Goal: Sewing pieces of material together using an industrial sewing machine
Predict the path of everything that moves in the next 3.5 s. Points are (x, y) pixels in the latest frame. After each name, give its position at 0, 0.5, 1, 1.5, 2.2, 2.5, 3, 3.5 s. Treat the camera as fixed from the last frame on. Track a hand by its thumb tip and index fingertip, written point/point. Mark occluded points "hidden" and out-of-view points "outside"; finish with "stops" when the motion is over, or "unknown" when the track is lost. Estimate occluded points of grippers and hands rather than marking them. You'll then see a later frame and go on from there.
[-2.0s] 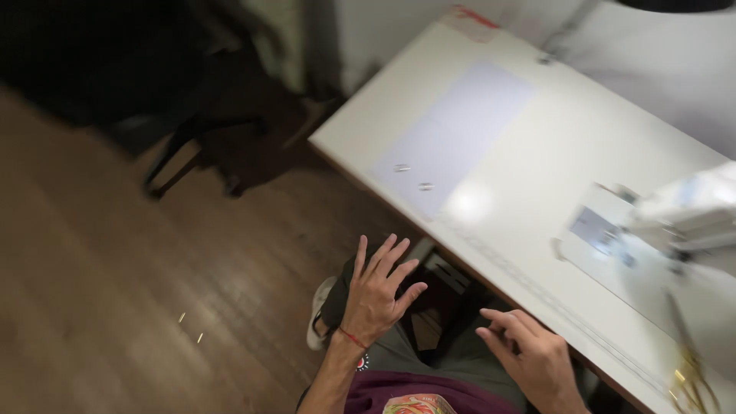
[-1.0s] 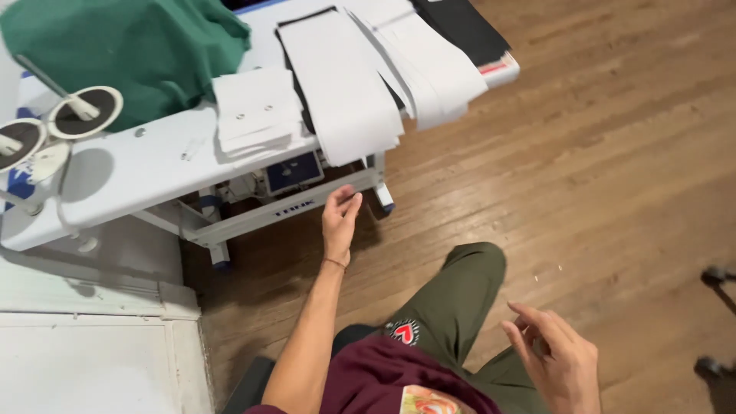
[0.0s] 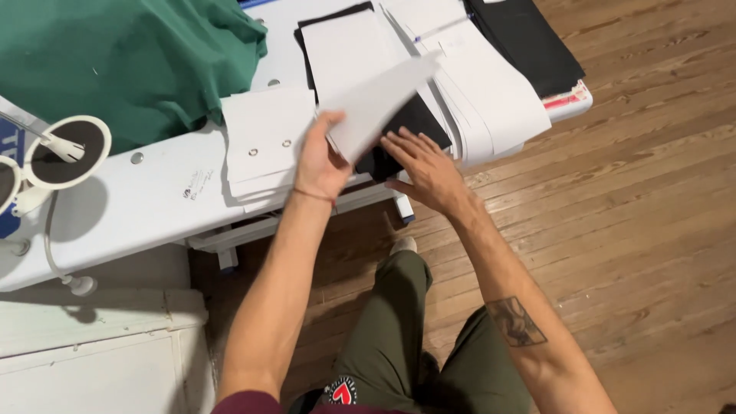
stack of long white fabric pieces: (368, 86) (368, 90) (362, 77) (368, 92) (356, 49) stops
left hand: (342, 113)/(341, 112) (363, 114)/(358, 112) (362, 93)/(342, 84) (364, 112)/(354, 110) outside (390, 149)/(396, 100) (374, 142)/(379, 115) (369, 123)/(375, 112)
right hand: (384, 184)/(380, 139) (381, 167)/(387, 139) (386, 172)/(384, 150) (422, 128)/(422, 130) (407, 104)/(420, 123) (388, 117)/(388, 109) (390, 161)/(390, 142) (385, 154)/(381, 139)

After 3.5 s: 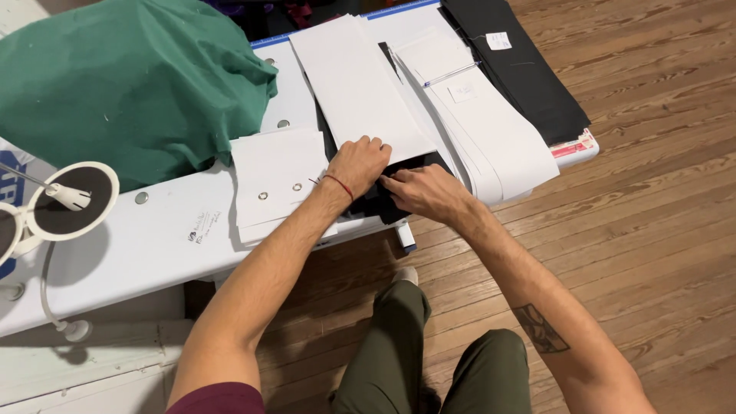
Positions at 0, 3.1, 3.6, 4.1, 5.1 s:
black fabric strip: (393, 202) outside hidden outside outside
left hand: (375, 162)/(382, 152) outside outside outside outside

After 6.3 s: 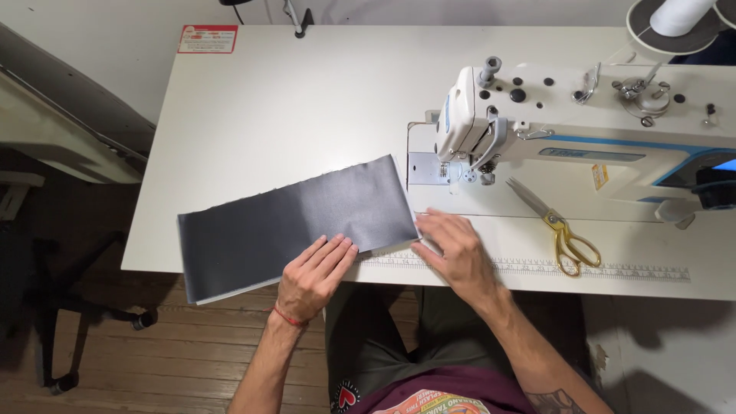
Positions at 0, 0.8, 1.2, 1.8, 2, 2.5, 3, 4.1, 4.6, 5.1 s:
black fabric strip: (299, 228) (301, 226) (294, 227) (320, 223) (329, 222) (333, 218) (335, 217) (330, 208) (334, 204) (332, 200)
left hand: (347, 259)/(356, 249) (357, 257)/(361, 248) (386, 181)/(372, 161) (418, 196)/(418, 184) (431, 200)/(431, 189) (441, 226)/(440, 197) (439, 231)/(442, 195) (434, 206)/(435, 152) (440, 223)/(444, 180) (438, 216)/(441, 174)
right hand: (412, 244)/(414, 227) (415, 243)/(413, 236) (413, 237)/(412, 232) (432, 267)/(432, 263) (437, 274)/(440, 262) (431, 271)/(442, 266) (437, 272)/(445, 267) (434, 263)/(442, 260) (435, 258)/(443, 251) (435, 251)/(442, 243)

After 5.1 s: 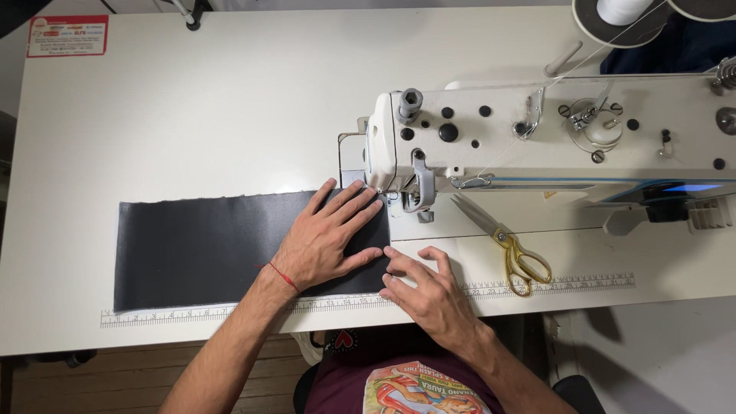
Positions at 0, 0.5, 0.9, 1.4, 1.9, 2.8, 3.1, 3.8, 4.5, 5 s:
right hand: (381, 288)/(388, 280) (381, 289)/(388, 282) (381, 284)/(386, 283) (430, 194)/(432, 190) (589, 256)/(617, 233) (589, 241)/(591, 232) (589, 241)/(593, 231) (564, 259)/(591, 245) (380, 302)/(379, 276) (378, 296)/(381, 274)

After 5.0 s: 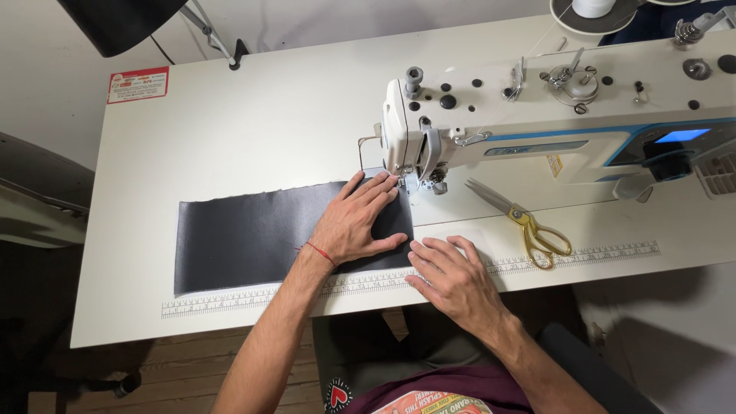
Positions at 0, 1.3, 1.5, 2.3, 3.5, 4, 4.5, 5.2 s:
black fabric strip: (292, 233) (294, 219) (293, 215) (292, 200) (290, 178) (292, 171) (291, 162) (286, 153)
left hand: (407, 238)/(397, 193) (405, 192)/(394, 178) (406, 187)/(396, 171) (412, 202)/(402, 161) (401, 198)/(398, 146) (400, 195)/(400, 138) (397, 189)/(398, 128) (388, 182)/(388, 122)
right hand: (407, 277)/(408, 257) (408, 260)/(412, 247) (406, 257)/(413, 243) (407, 241)/(411, 225) (404, 224)/(408, 200) (405, 219)/(410, 195) (414, 216)/(417, 190) (579, 213)/(599, 191)

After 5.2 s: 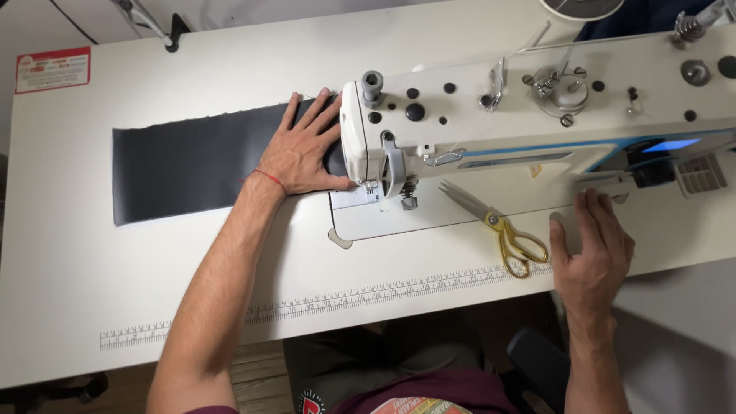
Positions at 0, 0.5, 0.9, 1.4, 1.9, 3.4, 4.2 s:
black fabric strip: (236, 159) (235, 165) (229, 160) (186, 187) (198, 267) (182, 267) (232, 257)
gold-handled scissors: (499, 225) (499, 225) (495, 227) (496, 269) (320, 270) (295, 252) (478, 189)
left hand: (355, 187)/(354, 118) (347, 148)/(346, 112) (343, 155)/(341, 110) (308, 153)/(293, 104) (202, 152)/(194, 148) (79, 146)/(69, 143) (169, 392)/(160, 388)
right hand: (557, 221)/(578, 198) (537, 247)/(538, 232) (523, 265)/(522, 236) (517, 298)/(520, 262) (342, 271)/(317, 300) (309, 289)/(301, 265) (501, 214)/(498, 190)

